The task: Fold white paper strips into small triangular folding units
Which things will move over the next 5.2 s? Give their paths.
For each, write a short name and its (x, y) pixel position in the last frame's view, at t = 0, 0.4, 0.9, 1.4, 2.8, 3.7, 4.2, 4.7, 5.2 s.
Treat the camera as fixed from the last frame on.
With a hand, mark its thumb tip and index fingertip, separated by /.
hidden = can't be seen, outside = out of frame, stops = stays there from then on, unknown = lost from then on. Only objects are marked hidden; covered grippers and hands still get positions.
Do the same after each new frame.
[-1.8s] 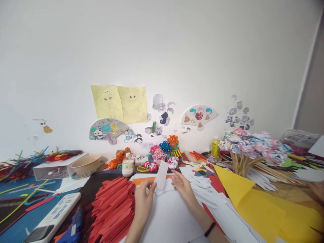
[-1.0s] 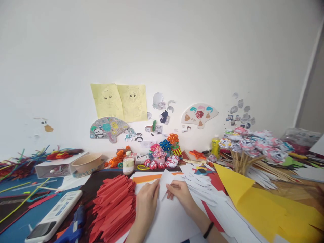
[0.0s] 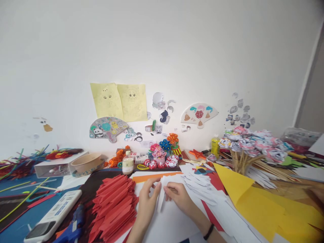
white paper strip: (162, 192) (161, 194) (162, 197) (162, 199) (162, 202) (165, 200) (168, 193) (169, 188) (169, 189)
left hand: (160, 184)/(161, 180) (161, 184)/(162, 187) (162, 185)/(162, 191) (161, 185)/(161, 192) (161, 186)/(162, 189) (165, 190)/(160, 200) (166, 192)/(164, 203) (165, 192)/(165, 204) (164, 189)/(165, 192)
right hand: (165, 186)/(167, 197) (163, 188)/(164, 190) (165, 186)/(166, 188) (166, 186)/(166, 191) (164, 191)/(167, 193) (168, 186)/(169, 189) (172, 180)/(173, 183) (176, 176)/(176, 180) (167, 187)/(165, 184)

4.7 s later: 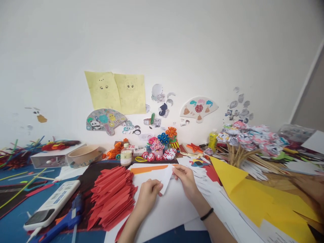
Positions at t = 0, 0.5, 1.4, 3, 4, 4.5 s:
white paper strip: (167, 180) (167, 180) (161, 190) (166, 190) (166, 192) (163, 173)
left hand: (162, 183)/(162, 194) (161, 180)/(162, 183) (155, 179)/(154, 177) (159, 178)/(158, 184) (159, 179)/(158, 188) (156, 176)/(154, 177)
right hand: (174, 168)/(173, 172) (165, 179)/(163, 176) (159, 184)/(171, 185) (161, 180)/(170, 187) (163, 181)/(170, 187) (164, 177)/(167, 169)

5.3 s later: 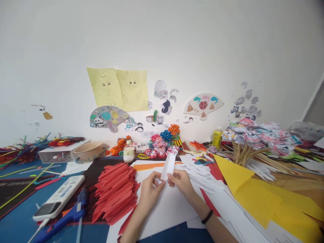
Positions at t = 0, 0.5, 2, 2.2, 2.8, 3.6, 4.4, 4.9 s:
white paper strip: (169, 168) (165, 174) (167, 170) (168, 170) (169, 168) (168, 170) (164, 183) (164, 184)
left hand: (165, 181)/(164, 177) (162, 186)/(167, 188) (162, 176)/(160, 182) (161, 174)/(162, 181) (166, 178)/(166, 185) (162, 176)/(162, 182) (160, 175)/(159, 179) (157, 176)/(158, 178)
right hand: (167, 173)/(168, 180) (167, 181)/(170, 188) (164, 179)/(163, 184) (165, 177)/(165, 182) (167, 175)/(168, 180) (164, 178)/(165, 182) (162, 185)/(172, 189) (164, 182)/(176, 184)

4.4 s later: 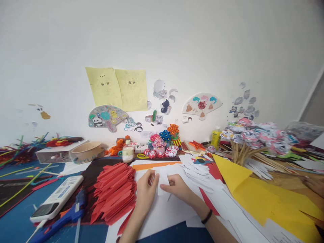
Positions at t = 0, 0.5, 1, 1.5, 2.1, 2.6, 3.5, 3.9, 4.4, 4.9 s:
white paper strip: (163, 182) (163, 183) (164, 183) (164, 183) (167, 183) (166, 184) (166, 185) (166, 187) stops
right hand: (161, 184)/(171, 188) (163, 181)/(175, 183) (163, 181)/(175, 183) (162, 181)/(172, 187) (163, 179)/(173, 186) (164, 178)/(175, 184) (163, 179)/(173, 185) (163, 182)/(175, 186) (163, 181)/(172, 188) (165, 180)/(175, 185)

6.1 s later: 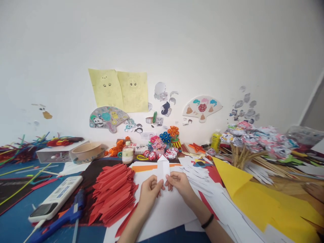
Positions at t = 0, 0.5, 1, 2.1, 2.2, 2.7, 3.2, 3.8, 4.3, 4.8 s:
left hand: (165, 180)/(162, 187) (160, 181)/(162, 174) (160, 177)/(158, 186) (164, 182)/(162, 189) (164, 182)/(163, 189) (163, 181)/(161, 189) (163, 180)/(161, 186) (161, 183)/(160, 189) (161, 185)/(159, 190) (162, 179)/(159, 186)
right hand: (166, 176)/(167, 184) (167, 174)/(169, 182) (163, 178)/(166, 188) (166, 176)/(166, 186) (166, 175)/(166, 187) (165, 177)/(166, 185) (165, 179)/(165, 184) (163, 183)/(162, 184) (165, 185)/(167, 189) (164, 179)/(165, 182)

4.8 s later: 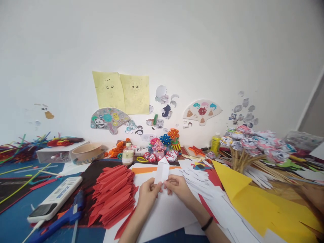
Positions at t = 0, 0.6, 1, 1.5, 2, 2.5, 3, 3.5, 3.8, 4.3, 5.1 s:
white paper strip: (163, 172) (169, 173) (167, 170) (166, 170) (167, 174) (169, 175) (169, 174) (168, 175) (168, 174) (168, 174) (171, 172)
left hand: (162, 181)/(159, 188) (160, 187)/(167, 186) (163, 183)/(165, 182) (160, 179)/(156, 170) (163, 180)/(160, 186) (163, 181)/(162, 186) (162, 181)/(162, 187) (161, 180)/(161, 184) (161, 178)/(161, 184) (162, 179)/(161, 186) (164, 181)/(164, 187)
right hand: (165, 181)/(166, 184) (173, 180)/(172, 184) (169, 180)/(169, 185) (167, 181)/(167, 185) (164, 186)/(164, 188) (165, 184)/(165, 186) (165, 184)/(164, 186) (164, 184)/(164, 188) (164, 183)/(163, 187) (163, 181)/(165, 186) (166, 177)/(168, 183)

